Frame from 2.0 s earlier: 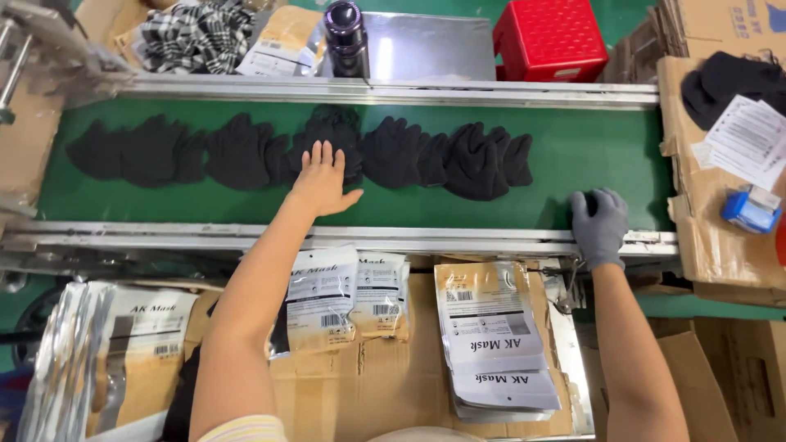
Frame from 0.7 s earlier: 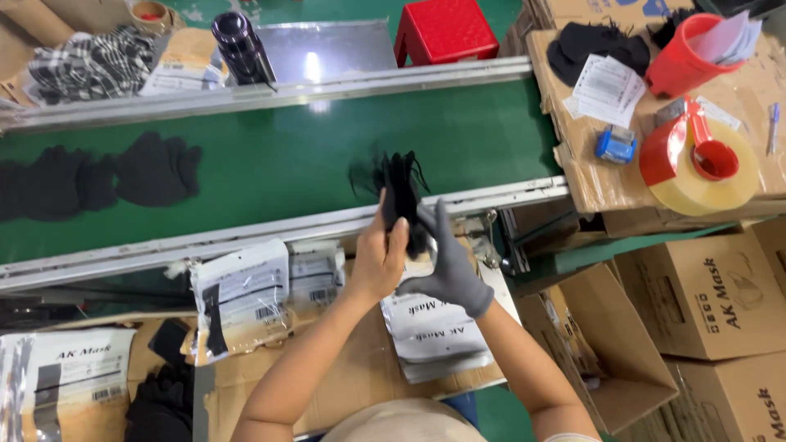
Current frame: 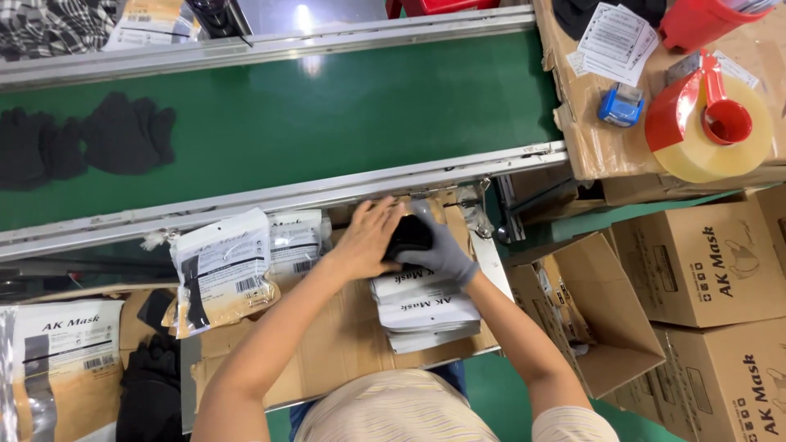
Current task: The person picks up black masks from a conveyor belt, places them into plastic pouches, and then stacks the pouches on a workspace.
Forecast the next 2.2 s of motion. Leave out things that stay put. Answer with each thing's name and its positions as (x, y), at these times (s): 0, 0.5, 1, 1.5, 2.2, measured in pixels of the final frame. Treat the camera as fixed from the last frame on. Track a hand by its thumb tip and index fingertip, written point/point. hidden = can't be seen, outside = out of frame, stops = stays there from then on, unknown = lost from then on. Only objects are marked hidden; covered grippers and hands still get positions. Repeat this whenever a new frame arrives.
first stack of black masks: (409, 236) (434, 223) (457, 226) (438, 286) (370, 313)
AK Mask plastic pouch: (405, 264) (405, 264) (399, 246) (391, 261) (359, 352)
left hand: (398, 273)/(396, 200) (403, 277)/(402, 261) (420, 282)/(419, 274) (426, 255)/(428, 242) (432, 330)/(428, 329)
right hand: (403, 261)/(413, 205) (428, 258)/(430, 207) (463, 249)/(455, 222) (440, 274)/(439, 257) (411, 352)/(404, 321)

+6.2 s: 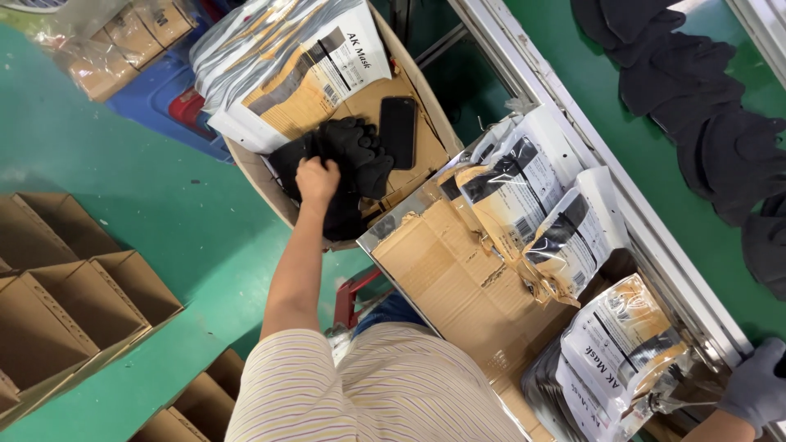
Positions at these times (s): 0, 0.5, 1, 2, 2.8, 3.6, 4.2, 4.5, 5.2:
small bunch of black masks: (307, 160) (294, 138) (336, 85) (698, 173) (703, 179) hidden hidden hidden hidden
second stack of black masks: hidden hidden (729, 199) (706, 260) (684, 236) (587, 340) (576, 337) (582, 334) (613, 397)
AK Mask plastic pouch: (620, 338) (620, 338) (620, 338) (620, 338) (620, 338) (620, 338) (620, 338) (620, 338) (563, 332)
left hand: (332, 161)/(321, 166) (278, 127)/(241, 82) (326, 89)/(323, 68) (658, 215)/(690, 187) (672, 201)/(695, 188) (567, 360)/(654, 335) (564, 348)/(648, 343) (587, 339)/(663, 338) (539, 371)/(541, 364)

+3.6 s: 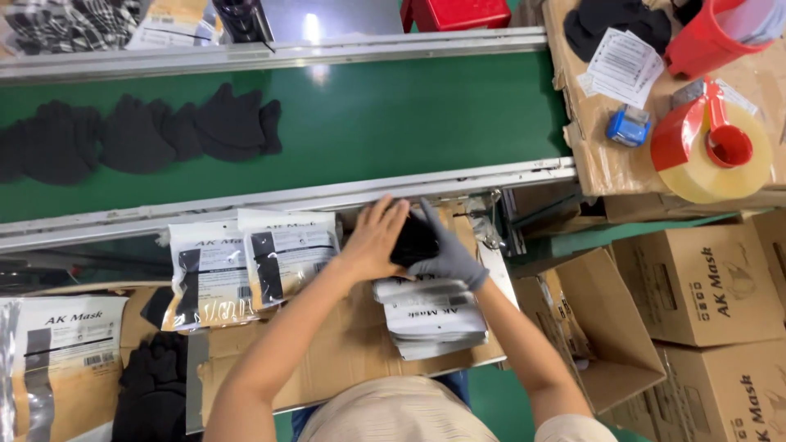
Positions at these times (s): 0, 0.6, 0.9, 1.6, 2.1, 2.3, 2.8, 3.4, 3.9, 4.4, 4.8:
second stack of black masks: (414, 239) (411, 245) (416, 237) (458, 247) (442, 291) (447, 295) (436, 263) hidden hidden hidden hidden
AK Mask plastic pouch: (411, 273) (411, 273) (411, 273) (400, 255) (402, 263) (391, 276) (402, 280) (366, 337) (226, 264) (217, 264) (217, 264)
third stack of black masks: (154, 133) (154, 133) (154, 133) (154, 133) (154, 133) (154, 133) (154, 133) (154, 133) (154, 133) (154, 133) (307, 106)
left hand: (405, 271)/(403, 200) (398, 267)/(403, 210) (394, 248)/(403, 198) (424, 290)/(421, 284) (428, 262)/(429, 257) (429, 288)/(435, 262) (446, 324)/(444, 293) (384, 297)/(380, 297) (194, 229)/(179, 216) (207, 204)/(175, 177) (198, 148)/(188, 119)
right hand: (409, 268)/(420, 197) (406, 266)/(413, 207) (415, 264)/(415, 239) (460, 263)/(458, 233) (435, 292)/(433, 270) (442, 292)/(435, 277) (446, 300)/(433, 291) (419, 302)/(420, 284) (341, 275)/(342, 265) (453, 142)/(467, 148) (398, 112)/(432, 93)

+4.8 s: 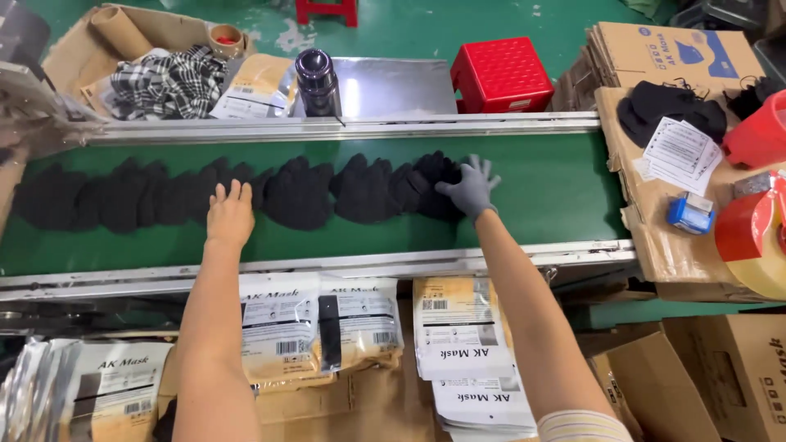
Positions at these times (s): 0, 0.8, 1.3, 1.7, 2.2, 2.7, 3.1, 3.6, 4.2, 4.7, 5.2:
third stack of black masks: (375, 190) (381, 198) (460, 280) (520, 375) (485, 359) (476, 370) (504, 392) (563, 440) (538, 422) outside hidden
AK Mask plastic pouch: (461, 329) (461, 329) (461, 329) (461, 329) (461, 329) (461, 329) (461, 329) (449, 345) (448, 339) outside (461, 410)
left hand: (250, 209)/(245, 182) (367, 206)/(364, 185) (431, 252)/(430, 215) (467, 337)/(435, 259) (449, 360)/(450, 282) (440, 365)/(450, 297) (446, 380)/(450, 374) (467, 372)/(462, 368) (487, 378)/(495, 349) (465, 432)/(460, 427) (461, 394)/(449, 386)
right hand: (446, 185)/(478, 168) (419, 191)/(452, 171) (450, 235)/(465, 207) (483, 323)/(508, 280) (453, 353)/(483, 294) (452, 365)/(450, 312) (483, 348)/(474, 311) (522, 381)/(512, 338) (504, 362)/(491, 349) outside/(448, 428) (461, 390)/(454, 379)

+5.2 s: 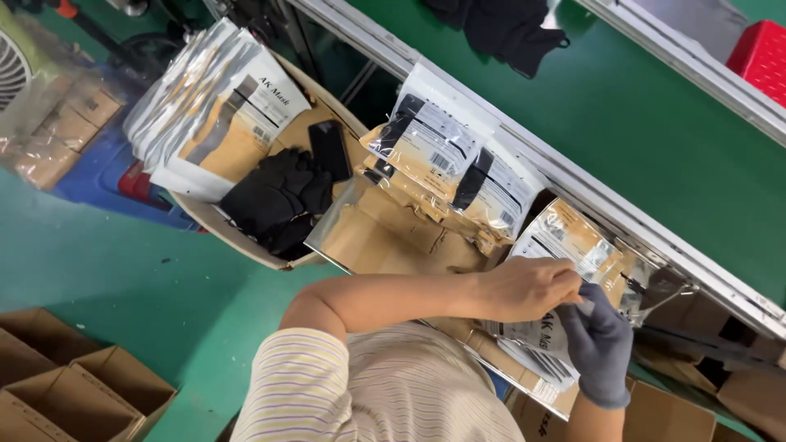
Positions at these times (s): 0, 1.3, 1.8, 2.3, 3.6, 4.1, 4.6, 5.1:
AK Mask plastic pouch: (531, 322) (475, 165) stops
small bunch of black masks: hidden (244, 210) (253, 205) (258, 191) (259, 188) (263, 185) stops
left hand: (572, 302)/(563, 290) (286, 202)/(253, 210) (237, 219)/(223, 211) (241, 181)/(233, 184) (246, 196)/(245, 173) (251, 192)/(254, 188) (252, 177)/(243, 152) (255, 193)/(257, 157)

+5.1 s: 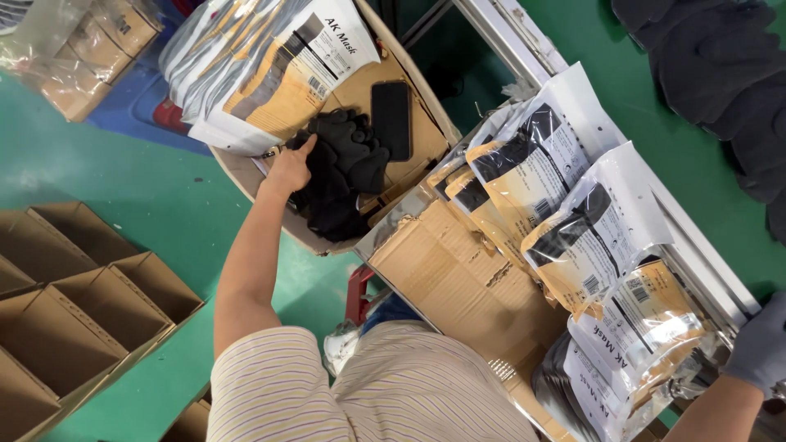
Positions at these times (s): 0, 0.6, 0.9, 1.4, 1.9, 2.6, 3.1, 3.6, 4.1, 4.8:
small bunch of black masks: (317, 166) (315, 165) (305, 169) (276, 94) (423, 63) (712, 51) outside (767, 225) hidden hidden
fourth stack of black masks: (725, 112) (725, 112) (725, 112) (725, 112) (725, 112) (725, 112) outside (778, 270) (750, 343) (596, 344)
left hand: (303, 168)/(313, 130) (297, 167)/(307, 142) (286, 154)/(281, 154) (251, 83)/(234, 24) (384, 41)/(398, 13) (664, 49)/(672, 21) (725, 273)/(780, 242) (720, 256)/(747, 239) (737, 405)/(777, 349) (566, 329)/(660, 327)
right hand: (777, 303)/(758, 303) (777, 296)/(752, 295) (772, 289)/(758, 290) (757, 303)/(751, 302) (732, 327)/(741, 326) outside outside (773, 289)/outside (719, 398)/outside (579, 359)/(630, 335)

